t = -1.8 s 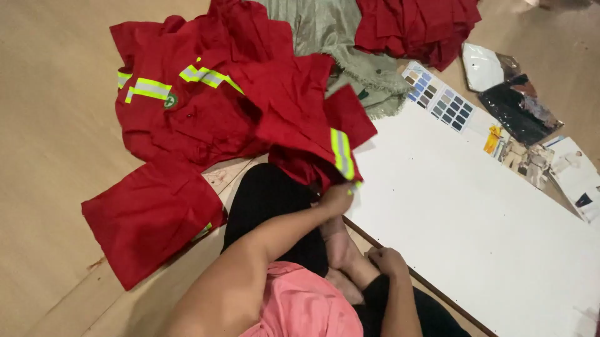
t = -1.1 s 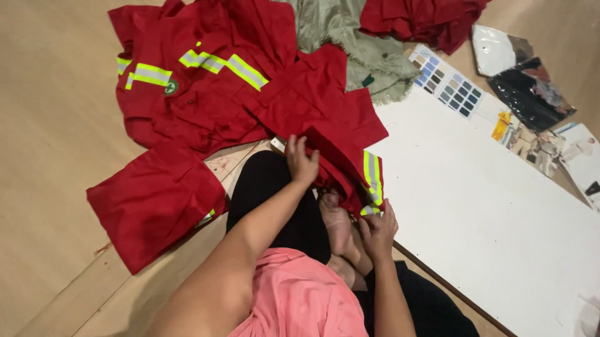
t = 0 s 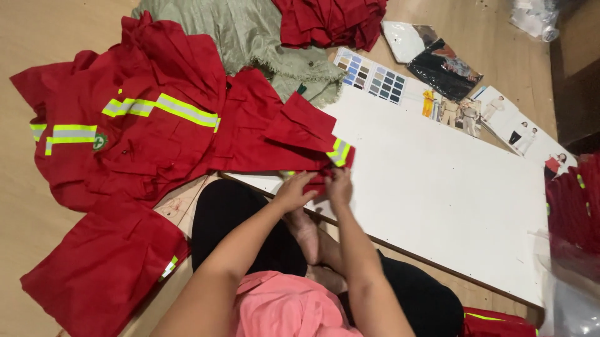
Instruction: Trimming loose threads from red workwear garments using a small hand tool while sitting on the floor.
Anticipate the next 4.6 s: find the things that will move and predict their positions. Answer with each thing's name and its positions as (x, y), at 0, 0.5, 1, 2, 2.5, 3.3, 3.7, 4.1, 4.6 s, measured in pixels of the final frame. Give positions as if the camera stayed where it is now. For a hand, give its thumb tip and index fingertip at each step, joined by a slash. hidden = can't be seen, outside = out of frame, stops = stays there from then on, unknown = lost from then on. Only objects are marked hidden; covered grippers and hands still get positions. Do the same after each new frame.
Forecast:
red work trousers with reflective stripes: (279, 131) (375, 164) (384, 167) (374, 168) (369, 167) (374, 162) (373, 167) (380, 167) (385, 166)
small thread snips: hidden hidden hidden hidden hidden hidden (376, 227) (368, 236) (338, 222)
left hand: (315, 192)/(315, 173) (305, 203)/(308, 192) (310, 210)/(312, 200) (314, 206)/(311, 200) (315, 205)/(311, 204) (315, 201)/(313, 199) (315, 196)/(313, 194) (311, 196)/(310, 194) (312, 201)/(312, 200)
right hand: (328, 178)/(332, 171) (422, 213)/(428, 204) (383, 259)/(392, 263) (296, 220)/(280, 217) (383, 258)/(386, 263) (384, 250)/(381, 254) (370, 235)/(370, 231) (366, 243)/(364, 237) (339, 227)/(337, 218)

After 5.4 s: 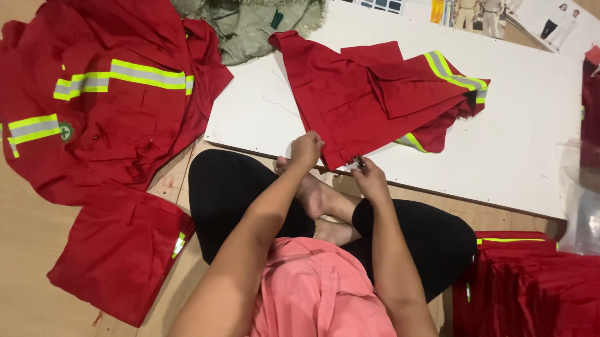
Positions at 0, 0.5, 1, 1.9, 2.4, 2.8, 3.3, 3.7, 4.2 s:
small thread snips: (360, 163) (339, 150) (338, 151) (336, 161) stops
left hand: (321, 145)/(319, 144) (323, 150)/(325, 151) (328, 152)/(330, 153) (322, 155)/(316, 156) (310, 164)/(310, 168) (301, 149)/(299, 140) (323, 149)/(314, 153) (321, 155)/(318, 157) (318, 151)/(318, 153)
right hand: (352, 170)/(356, 159) (338, 159)/(345, 148) (339, 157)/(343, 150) (331, 168)/(337, 162) (334, 165)/(339, 160) (333, 167)/(339, 160) (333, 168)/(338, 161) (333, 169)/(339, 162) (337, 168)/(344, 158)

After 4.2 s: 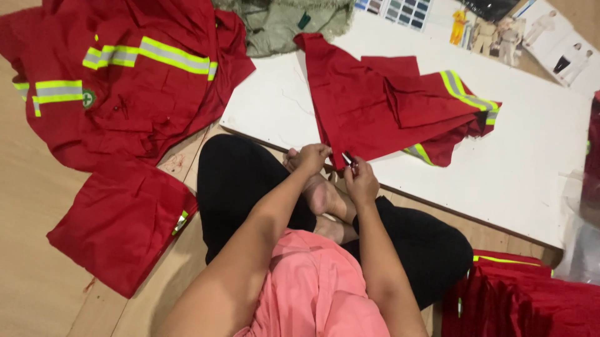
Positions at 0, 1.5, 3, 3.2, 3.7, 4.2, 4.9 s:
small thread snips: (350, 161) (335, 160) (355, 159) (358, 163) (366, 164) (367, 165) (358, 168)
left hand: (329, 150)/(329, 152) (328, 155)/(329, 156) (330, 161)/(326, 145) (333, 162)/(331, 148) (340, 156)/(340, 154) (342, 164)/(344, 164) (345, 151)/(345, 151)
right hand: (347, 168)/(354, 160) (338, 166)/(342, 160) (347, 160)/(349, 166) (351, 159)/(349, 165) (356, 162)/(355, 165) (357, 163)/(356, 165) (365, 166)/(354, 171)

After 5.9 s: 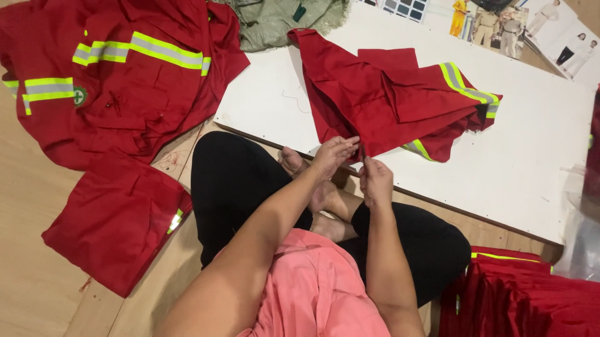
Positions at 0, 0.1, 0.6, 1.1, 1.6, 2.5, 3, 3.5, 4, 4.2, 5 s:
small thread snips: (362, 154) (358, 155) (358, 158) (361, 157) (355, 157) (360, 160) (376, 149) (366, 153) (361, 157) (363, 158) (369, 159)
left hand: (349, 144)/(347, 144) (349, 145)/(347, 144) (345, 140)/(345, 141) (342, 136)/(341, 137) (341, 136)/(342, 137) (342, 139)/(342, 141) (291, 112)/(298, 115) (331, 148)/(333, 146) (338, 154)/(335, 156) (324, 140)/(323, 147) (335, 156)/(336, 157)
right hand: (369, 157)/(364, 163) (365, 156)/(359, 167) (360, 164)/(361, 161) (366, 163)/(364, 160) (358, 163)/(358, 160) (360, 161)/(365, 157) (375, 152)/(374, 151) (360, 153)/(361, 158) (355, 156)/(356, 162) (358, 156)/(359, 162) (365, 159)/(364, 163)

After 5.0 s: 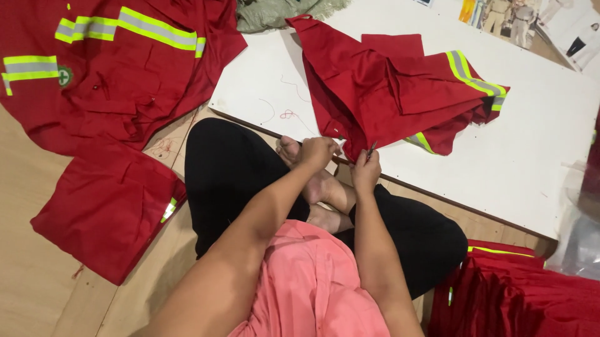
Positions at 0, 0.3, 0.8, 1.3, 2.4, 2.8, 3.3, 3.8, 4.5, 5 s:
red work trousers with reflective stripes: (390, 87) (392, 88) (390, 93) (379, 93) (377, 102) stops
small thread snips: (370, 152) (378, 154) (386, 159) (401, 157) (377, 144) (378, 145) (376, 143) (384, 144) (369, 152) (362, 154)
left hand: (335, 148)/(336, 149) (333, 139)/(336, 142) (352, 132)/(355, 132) (361, 145)/(358, 140) (340, 147)/(339, 147) (332, 138)/(332, 134) (342, 159)/(339, 154) (346, 150)/(345, 149) (344, 151)/(343, 152) (344, 145)/(345, 147)
right hand: (366, 152)/(365, 156) (372, 152)/(369, 154) (378, 156)/(374, 157) (389, 147)/(388, 148) (362, 147)/(366, 148) (363, 147)/(367, 148) (359, 148)/(365, 148) (368, 146)/(371, 147) (363, 158)/(361, 152) (362, 162)/(369, 148)

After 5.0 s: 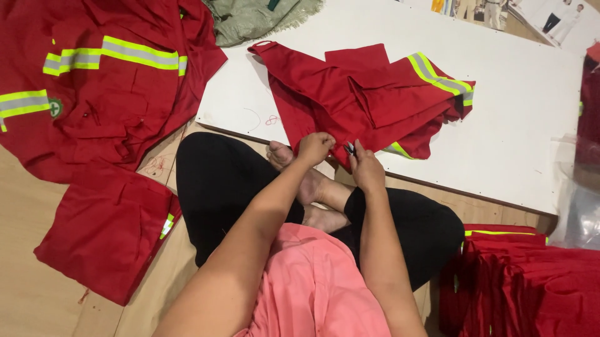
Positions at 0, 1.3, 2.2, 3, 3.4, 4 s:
small thread snips: (351, 150) (349, 148) (364, 146) (366, 149) (369, 147) (374, 147)
left hand: (333, 143)/(334, 145) (335, 148)/(335, 148) (327, 145)/(325, 145) (330, 133)/(323, 136) (304, 126)/(304, 129) (328, 142)/(324, 143)
right hand: (352, 158)/(357, 143) (351, 154)/(354, 149) (357, 150)/(363, 152) (361, 151)/(366, 155) (364, 151)/(368, 156) (361, 149)/(372, 148)

